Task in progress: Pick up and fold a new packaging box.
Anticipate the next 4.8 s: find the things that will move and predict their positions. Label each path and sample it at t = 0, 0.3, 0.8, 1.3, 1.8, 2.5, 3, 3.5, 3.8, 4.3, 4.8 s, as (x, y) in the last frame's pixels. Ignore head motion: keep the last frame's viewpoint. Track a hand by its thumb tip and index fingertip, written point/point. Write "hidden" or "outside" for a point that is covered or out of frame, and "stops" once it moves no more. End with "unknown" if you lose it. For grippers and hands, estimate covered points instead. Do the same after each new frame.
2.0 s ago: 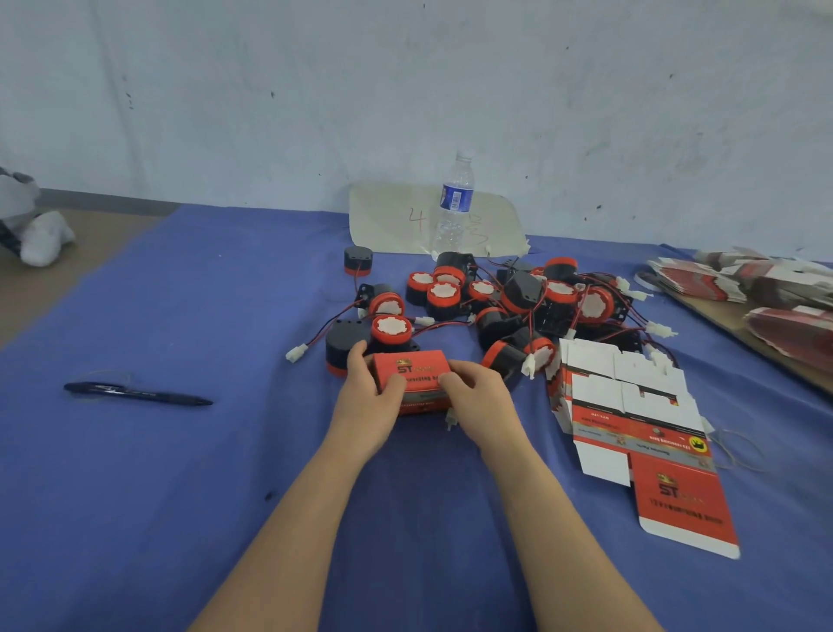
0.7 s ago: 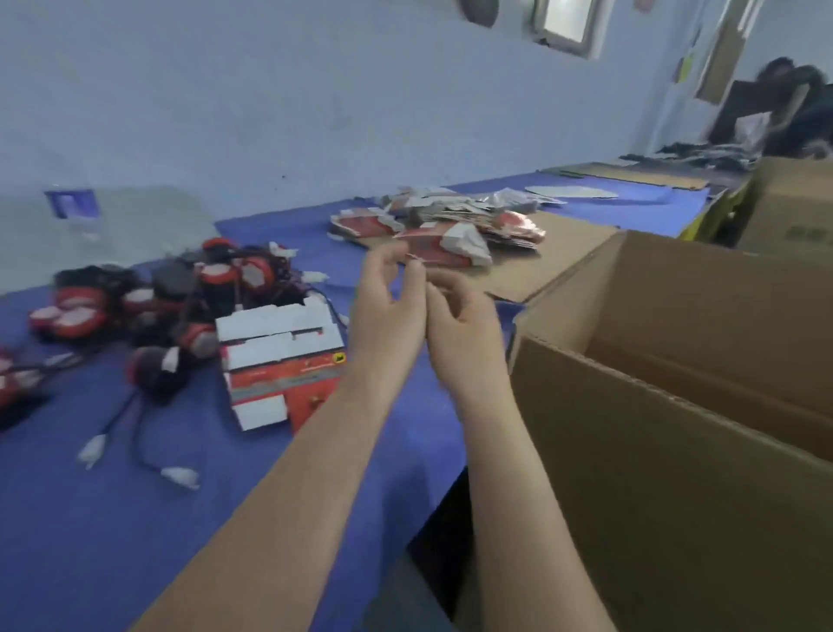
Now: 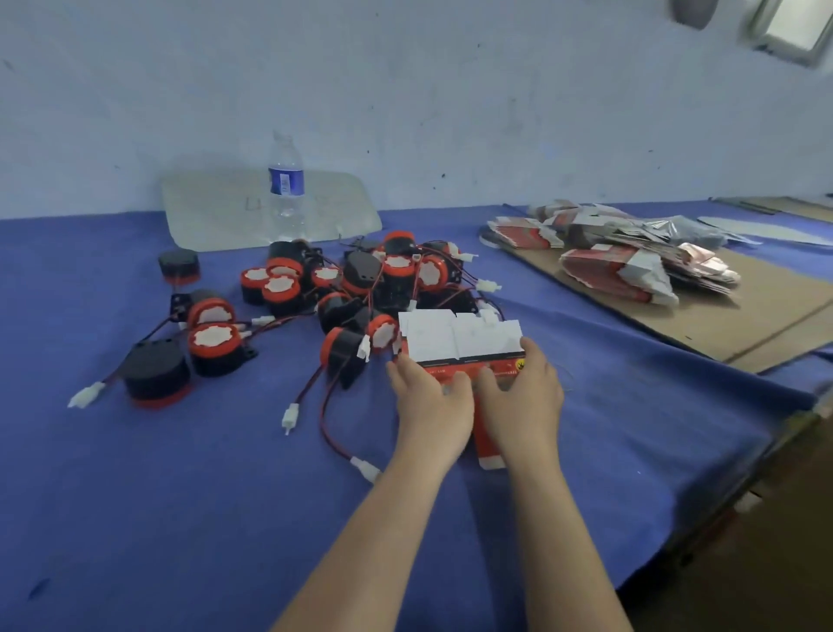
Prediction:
red packaging box: (463, 367) (412, 314) (194, 327) (224, 372) (230, 374) (222, 384) (222, 398) (218, 397) (207, 402) (136, 383) (249, 359)
left hand: (454, 369)/(407, 338) (404, 284)/(355, 266) (199, 303)/(168, 300) (185, 344)/(172, 321) (190, 369)/(195, 304) (200, 373)/(195, 327) (156, 363)/(195, 337) (130, 353)/(187, 341) (100, 350)/(172, 330) outside/(79, 324) (259, 382)/(212, 302)
right hand: (487, 365)/(517, 336) (446, 294)/(468, 260) (229, 288)/(245, 266) (255, 336)/(238, 338) (267, 352)/(239, 297) (252, 369)/(226, 334) (217, 370)/(211, 347) (216, 355)/(207, 353) (191, 377)/(203, 360) (157, 393)/(186, 294) (332, 295)/(243, 344)

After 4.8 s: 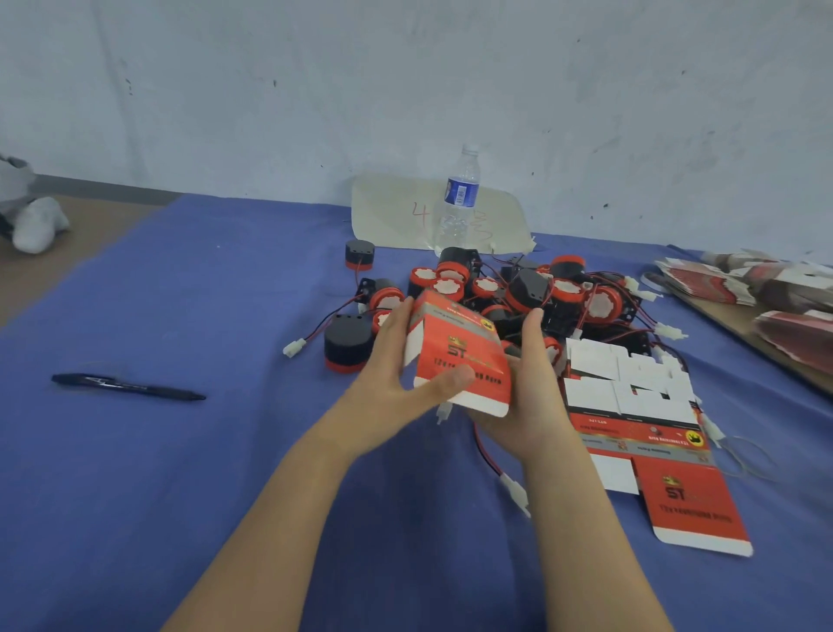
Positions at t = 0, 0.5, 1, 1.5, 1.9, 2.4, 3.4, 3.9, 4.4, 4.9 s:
red packaging box: (454, 349) (427, 334) (386, 342) (438, 345) (417, 341) (423, 348) (416, 357) (402, 387) (406, 394) (426, 353)
left hand: (471, 374)/(420, 290) (394, 329)/(409, 318) (360, 349)/(358, 335) (417, 338)/(396, 316) (361, 301)/(393, 296) (353, 311)/(383, 308) (356, 338)/(360, 324) (351, 312)/(368, 337) (371, 328)/(374, 324) (392, 296)/(370, 295)
right hand: (531, 306)/(444, 334) (496, 300)/(423, 320) (406, 347)/(405, 316) (444, 362)/(438, 360) (467, 310)/(415, 359) (483, 320)/(449, 324) (466, 341)/(468, 327) (458, 357)/(429, 339) (429, 333)/(426, 347) (477, 316)/(461, 347)

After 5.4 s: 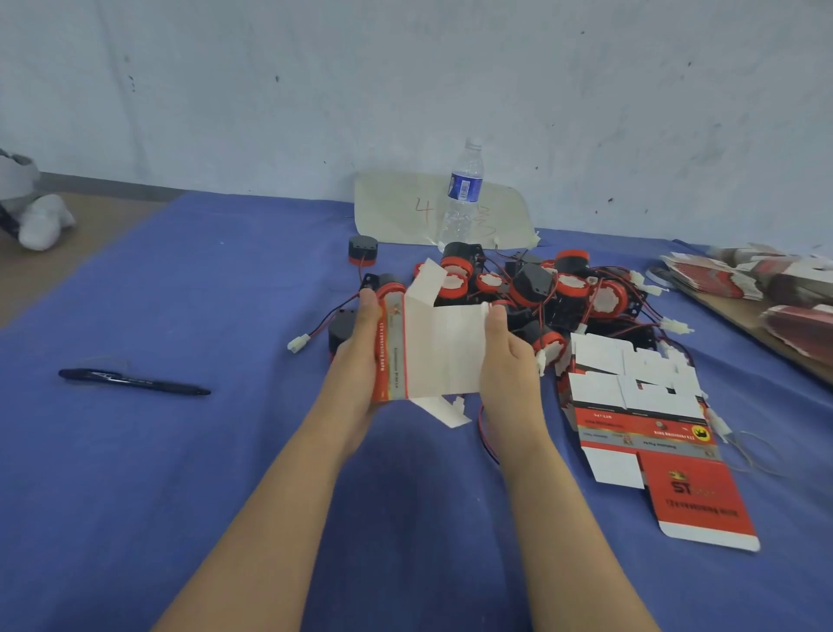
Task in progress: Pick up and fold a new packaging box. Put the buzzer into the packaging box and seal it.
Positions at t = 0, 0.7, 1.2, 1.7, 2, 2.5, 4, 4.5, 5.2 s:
red packaging box: (423, 349) (396, 320) (427, 364) (420, 379) (417, 385) (411, 377) (422, 374) (424, 374) (429, 374)
black and red wired buzzer: hidden (513, 354) (487, 302) (418, 356) (422, 353) (411, 372) stops
left hand: (366, 288)/(418, 308) (358, 290)/(390, 298) (420, 405)/(413, 359) (419, 412)/(418, 374) (422, 408)/(421, 370) (426, 407)/(427, 367) (423, 360)/(408, 351) (424, 361)/(407, 350) (425, 365)/(401, 354)
right hand: (497, 303)/(468, 352) (479, 371)/(506, 332) (467, 305)/(496, 262) (406, 340)/(432, 337) (414, 363)/(411, 321) (426, 354)/(426, 354) (442, 347)/(462, 283) (460, 334)/(454, 328) (506, 328)/(495, 325)

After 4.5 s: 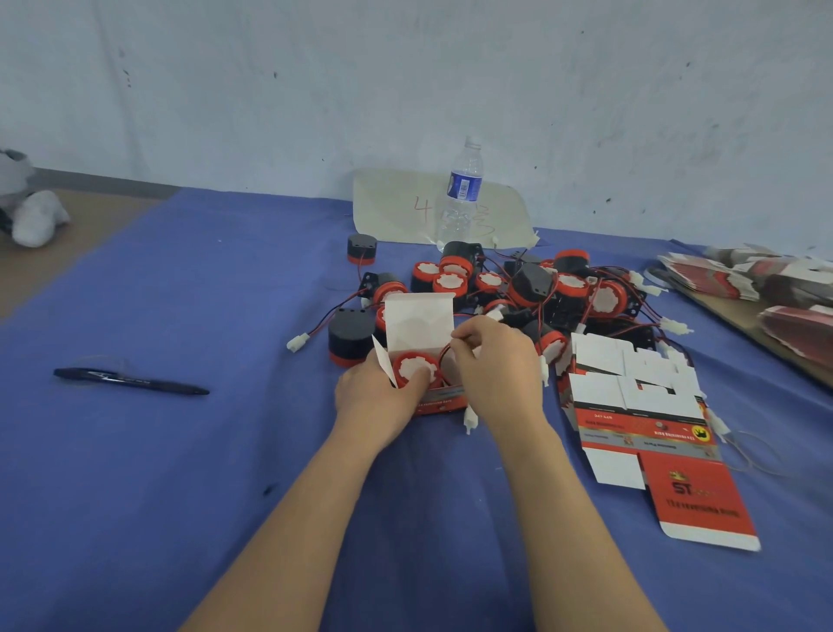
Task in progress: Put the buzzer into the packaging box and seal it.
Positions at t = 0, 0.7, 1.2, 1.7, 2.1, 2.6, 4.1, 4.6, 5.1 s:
left hand: (425, 361)/(407, 350) (425, 365)/(401, 354) (426, 365)/(403, 354) (426, 365)/(403, 353) (427, 362)/(414, 354) (427, 365)/(404, 354) (432, 353)/(404, 318) (401, 359)/(374, 314) (402, 358)/(395, 329)
right hand: (461, 334)/(454, 328) (507, 328)/(495, 325) (470, 349)/(457, 349) (458, 357)/(448, 355) (425, 358)/(434, 374) (448, 345)/(458, 351) (443, 360)/(440, 363) (450, 354)/(441, 356) (449, 359)/(454, 357)

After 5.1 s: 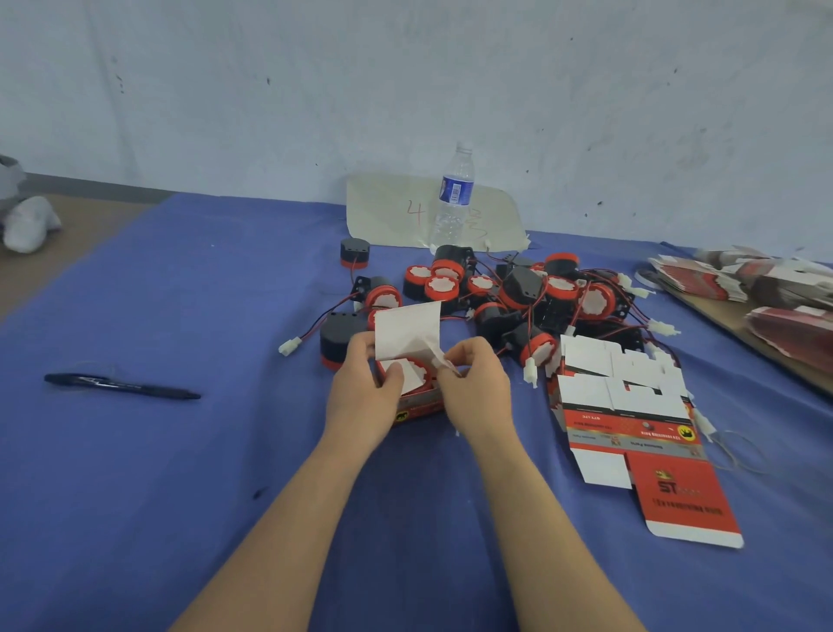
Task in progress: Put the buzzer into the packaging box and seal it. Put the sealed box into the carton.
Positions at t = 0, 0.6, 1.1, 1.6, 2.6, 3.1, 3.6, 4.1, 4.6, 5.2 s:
red packaging box: (415, 378) (419, 376) (419, 377) (425, 388) (427, 387) (420, 385) outside hidden hidden hidden
red packaging box: (634, 438) (634, 438) (634, 438) (634, 438) (634, 438) (634, 438) (634, 438) (634, 438) (644, 418) (471, 293)
left hand: (393, 361)/(385, 332) (400, 362)/(390, 333) (394, 361)/(385, 336) (376, 358)/(405, 368) (419, 370)/(428, 361) (407, 371)/(409, 355) outside outside (618, 428)/(605, 389) (494, 296)/(464, 280)
right hand: (439, 361)/(444, 360) (450, 359)/(451, 351) (436, 370)/(426, 358) (439, 386)/(432, 344) (449, 363)/(433, 365) (443, 374)/(445, 352) outside outside (700, 450)/(686, 433) (488, 301)/(478, 272)

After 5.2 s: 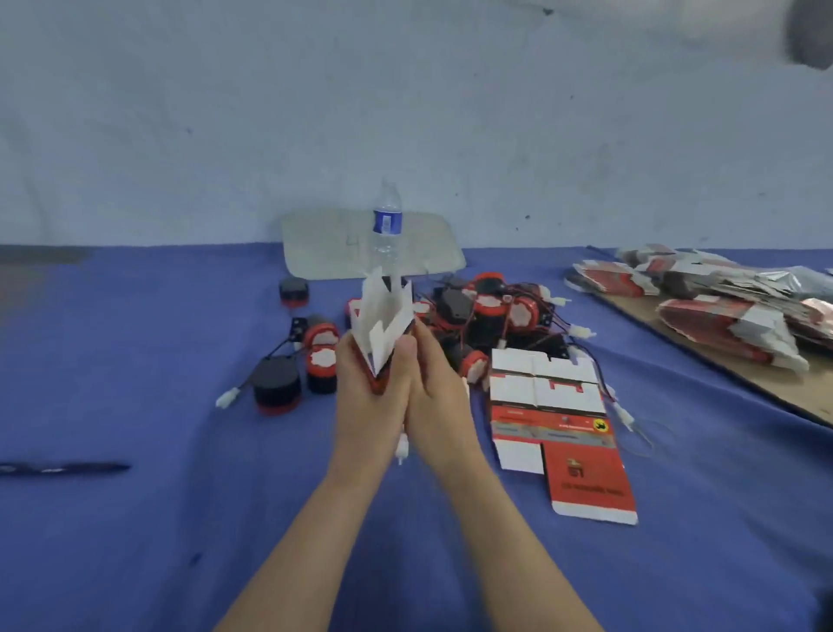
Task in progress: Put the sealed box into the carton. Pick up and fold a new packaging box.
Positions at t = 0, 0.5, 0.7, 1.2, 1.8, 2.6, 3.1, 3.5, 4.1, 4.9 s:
red packaging box: (383, 332) (344, 409) (348, 411) (349, 384) (354, 395) (339, 399) (345, 398) (349, 406) (338, 400) (344, 392)
left hand: (400, 334)/(378, 318) (306, 343)/(318, 356) (307, 346)/(320, 348) (322, 346)/(311, 334) (308, 360)/(312, 334) (313, 382)/(303, 333) (324, 374)/(328, 353) (321, 390)/(318, 359) (317, 378)/(323, 349) (300, 361)/(319, 348)
right hand: (400, 337)/(390, 310) (367, 345)/(354, 346) (370, 349)/(362, 345) (380, 342)/(386, 302) (371, 368)/(363, 382) (355, 352)/(335, 369) (365, 353)/(341, 375) (360, 390)/(350, 382) (342, 371)/(339, 374) (373, 345)/(355, 366)

